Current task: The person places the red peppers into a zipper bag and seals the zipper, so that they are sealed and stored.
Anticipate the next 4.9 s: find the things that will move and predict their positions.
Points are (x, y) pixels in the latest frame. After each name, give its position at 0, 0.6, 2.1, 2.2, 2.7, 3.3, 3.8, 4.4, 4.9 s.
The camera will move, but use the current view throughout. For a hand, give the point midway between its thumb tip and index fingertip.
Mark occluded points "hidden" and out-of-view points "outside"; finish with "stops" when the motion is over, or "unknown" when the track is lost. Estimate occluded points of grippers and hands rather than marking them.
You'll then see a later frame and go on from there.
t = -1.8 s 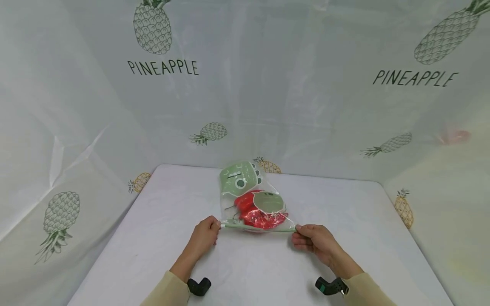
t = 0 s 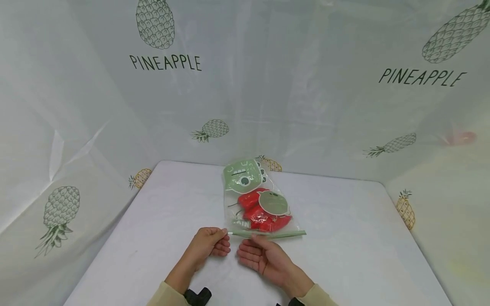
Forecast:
left hand: (229, 239) (230, 241) (227, 241) (227, 242) (225, 240) (222, 240) (220, 238) stops
right hand: (249, 242) (230, 239) (229, 240) (229, 241) (232, 242) (235, 241) (238, 240) stops

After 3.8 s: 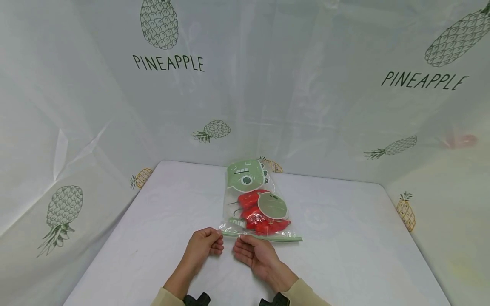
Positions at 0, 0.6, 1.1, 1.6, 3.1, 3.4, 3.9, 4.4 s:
left hand: (222, 239) (220, 238) (220, 238) (220, 238) (216, 237) (215, 236) (213, 235) (211, 233)
right hand: (239, 241) (243, 241) (242, 241) (243, 242) (258, 244) (260, 242) (270, 244) (285, 244)

